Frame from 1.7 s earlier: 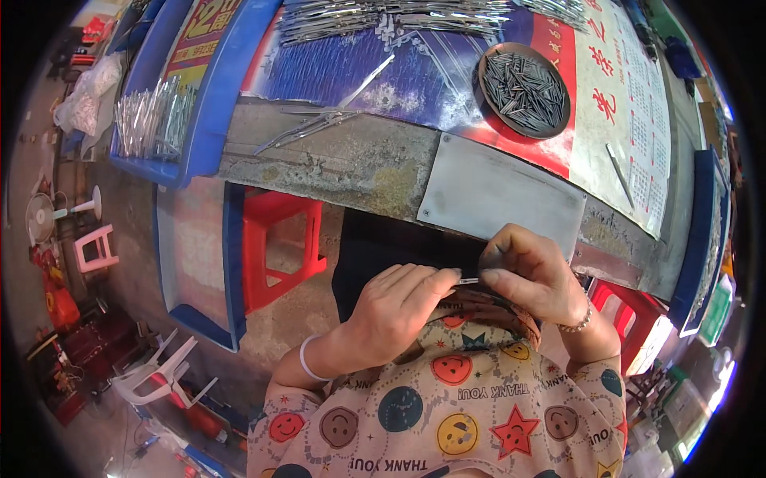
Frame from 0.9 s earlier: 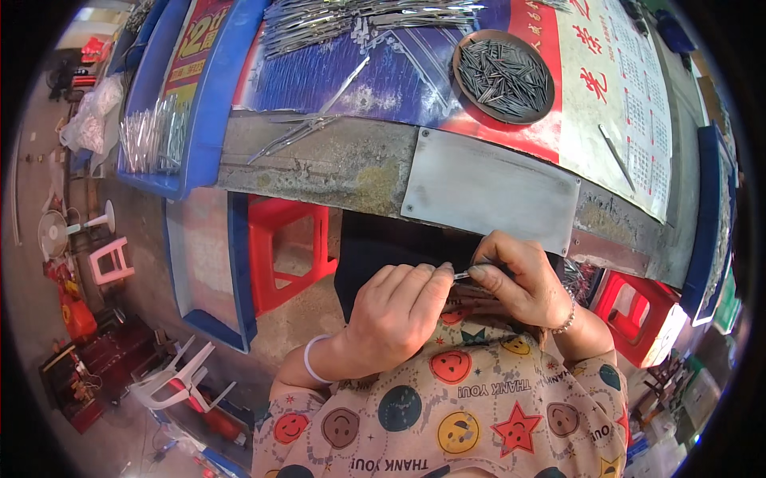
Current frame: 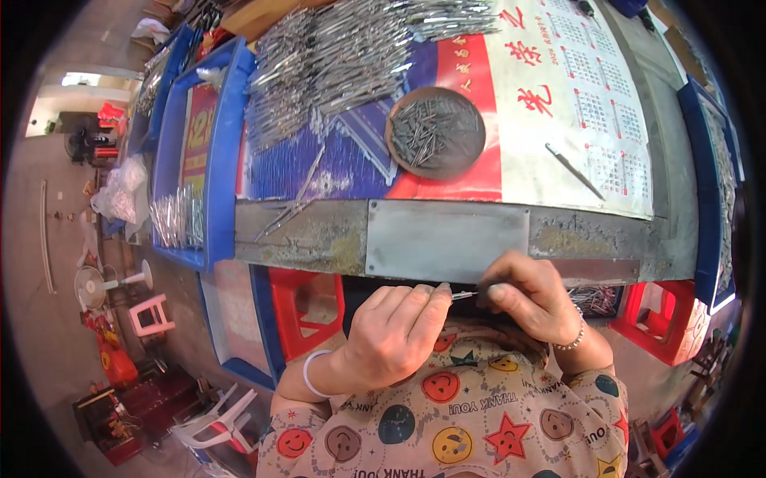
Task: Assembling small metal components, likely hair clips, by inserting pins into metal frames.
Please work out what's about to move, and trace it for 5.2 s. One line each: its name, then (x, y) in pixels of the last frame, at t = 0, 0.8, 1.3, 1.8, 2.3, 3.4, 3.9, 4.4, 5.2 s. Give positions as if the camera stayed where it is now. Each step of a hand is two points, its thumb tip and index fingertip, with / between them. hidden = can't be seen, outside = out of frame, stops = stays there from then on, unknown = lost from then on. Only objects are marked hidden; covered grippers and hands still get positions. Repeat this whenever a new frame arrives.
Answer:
slim silver metal handle: (455, 296) (489, 52) (440, 27) hidden hidden hidden hidden hidden hidden
slim silver metal handle: (311, 172) hidden hidden (321, 167) (266, 157) (420, 302) (416, 306) (410, 313) (416, 337)
left hand: (435, 308)/(441, 285) (487, 62)/(487, 53) (430, 36)/(429, 23) (323, 174)/(313, 169) (267, 155)/(265, 154) (414, 318)/(424, 296) (409, 318)/(417, 303) (409, 323)/(413, 308) (406, 345)/(408, 334)
right hand: (490, 290)/(490, 285) (545, 271)/(555, 262) (551, 261)/(559, 256) (559, 243)/(562, 244) (476, 187)/(471, 172) (457, 169)/(445, 152) (438, 301)/(421, 297) (438, 314)/(425, 302) (439, 346)/(430, 335)

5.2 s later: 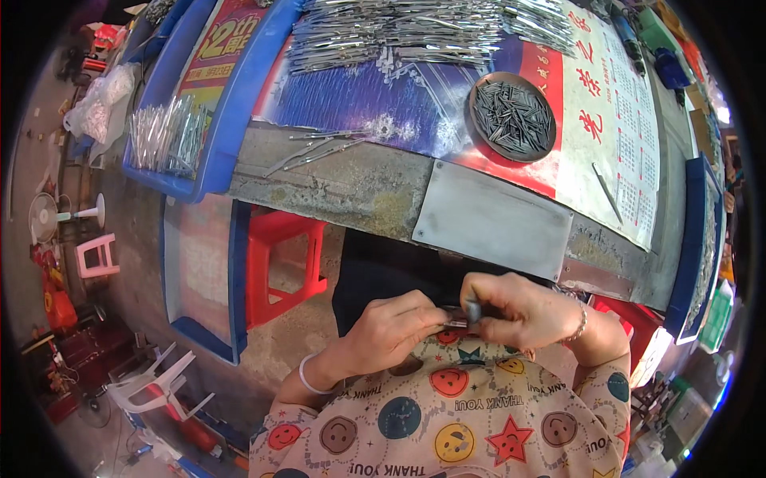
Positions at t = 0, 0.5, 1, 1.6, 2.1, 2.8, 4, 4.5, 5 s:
slim silver metal handle: (450, 319) (446, 319) (449, 313) (450, 308) (452, 304) (454, 300) (459, 298) (463, 299) (465, 301)
left hand: (434, 327)/(444, 315) (419, 329)/(435, 307) (423, 332)/(436, 305) (425, 324)/(436, 300) (427, 319)/(440, 293) (428, 315)/(443, 290) (428, 314)/(448, 288) (434, 314)/(455, 289) (436, 314)/(460, 291)
right hand: (485, 330)/(477, 317) (477, 317)/(476, 301) (470, 310)/(475, 299) (470, 305)/(473, 302) (471, 298)/(471, 298) (472, 291)/(473, 294) (485, 290)/(481, 292) (480, 298)/(477, 297) (482, 299)/(484, 304)

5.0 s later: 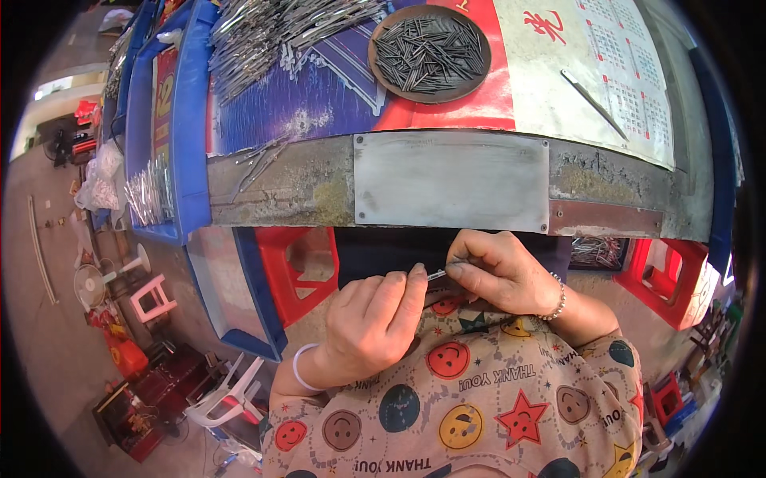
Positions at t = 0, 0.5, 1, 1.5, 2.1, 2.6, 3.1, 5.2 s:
slim silver metal handle: (432, 276) (431, 277) (434, 280) (434, 282) (433, 283) (418, 266) hidden hidden
left hand: (403, 295)/(416, 268) (402, 294)/(414, 269) (404, 299)/(414, 272) (404, 301)/(417, 274) (408, 302)/(414, 278) (393, 285)/(400, 260) (458, 40)/(466, 23) (153, 476)/(119, 462)
right hand: (453, 270)/(460, 274) (451, 270)/(459, 276) (453, 273)/(460, 279) (451, 272)/(453, 279) (452, 272)/(461, 277) (511, 260)/(508, 257) (577, 201)/(587, 195) (505, 58)/(492, 33)

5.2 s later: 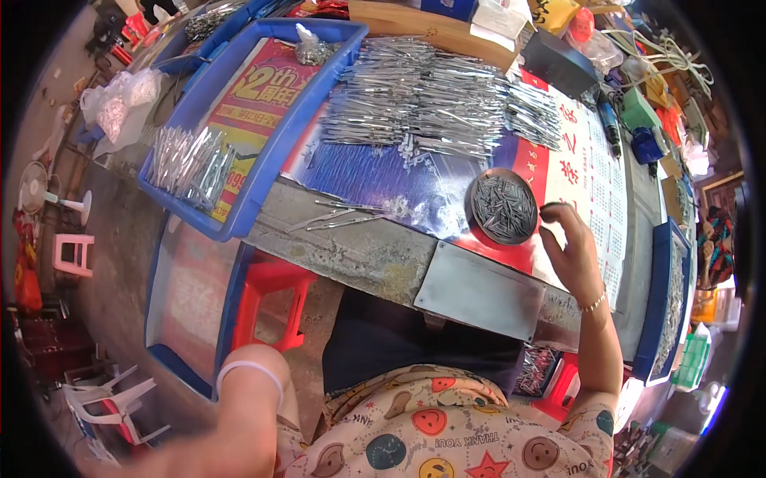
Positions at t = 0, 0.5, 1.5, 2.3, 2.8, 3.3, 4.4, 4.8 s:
slim silver metal handle: (347, 222) (371, 258) (413, 320) (458, 341) (457, 347) (456, 355) stops
right hand: (545, 229)/(547, 213) (520, 218)/(515, 198) (516, 202)/(518, 195) (485, 339)/(483, 329) (489, 330)/(486, 330) (485, 332)/(485, 333) (479, 342)/(480, 342) (480, 343)/(481, 343)

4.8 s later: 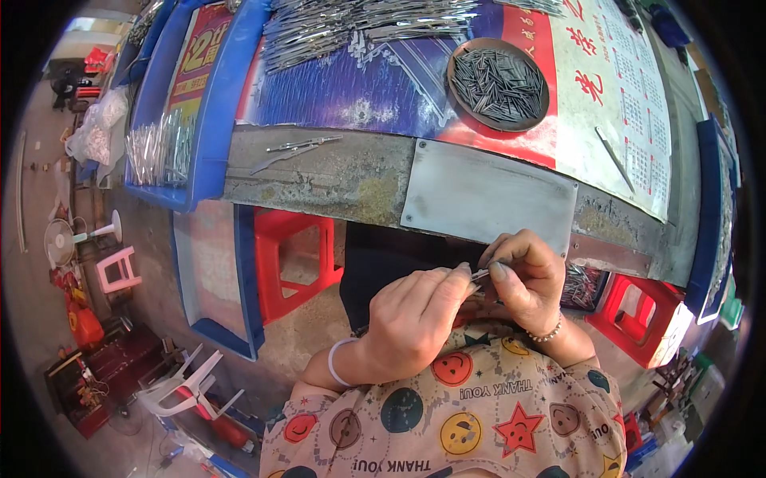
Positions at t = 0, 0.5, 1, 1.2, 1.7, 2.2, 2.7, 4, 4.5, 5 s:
slim silver metal handle: (475, 276) (476, 266) (486, 266) (500, 260) (567, 33) outside hidden hidden hidden hidden
slim silver metal handle: (300, 145) (300, 145) (300, 145) (300, 145) (300, 145) (300, 145) (300, 145) (450, 292) (475, 290) (474, 279)
small dark metal pin: hidden hidden hidden hidden hidden hidden hidden hidden (522, 64) (517, 149)
left hand: (464, 288)/(463, 265) (465, 280)/(467, 261) (474, 279)/(483, 261) (485, 273)/(496, 254) (557, 33)/(557, 27) outside (302, 131)/(302, 117) (437, 299)/(442, 283) (462, 300)/(467, 282) (462, 290)/(470, 278)
right hand: (491, 265)/(494, 265) (491, 257)/(492, 257) (499, 256)/(500, 257) (514, 251)/(512, 251) (586, 235)/(593, 230) (577, 236)/(589, 227) (583, 224)/(585, 223) (520, 83)/(520, 75) (533, 70)/(524, 68) (503, 213)/(497, 216)

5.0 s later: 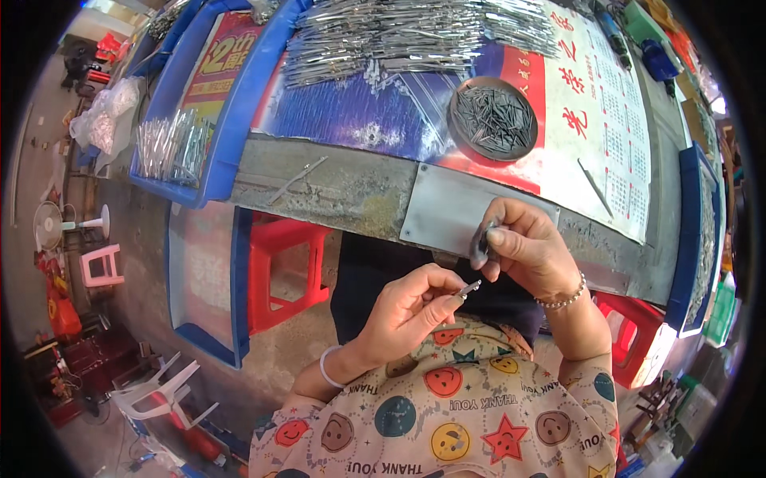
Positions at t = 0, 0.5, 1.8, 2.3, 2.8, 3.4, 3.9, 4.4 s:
slim silver metal handle: (466, 290) (464, 290) (462, 293) (462, 294) (464, 289) (473, 282) (496, 205) (533, 28)
small dark metal pin: (508, 178) (483, 278) hidden hidden hidden hidden hidden hidden
left hand: (454, 300)/(462, 290) (453, 299)/(458, 290) (446, 301)/(449, 286) (439, 301)/(449, 285) (441, 302)/(450, 279) (448, 295)/(461, 271) (470, 215)/(486, 198) (530, 32)/(528, 27)
right hand: (493, 231)/(488, 235) (497, 279)/(478, 273) (486, 288)/(488, 280) (485, 289)/(488, 285) (485, 283)/(486, 282) (495, 278)/(496, 282) (547, 256)/(550, 251) (526, 268)/(538, 260)

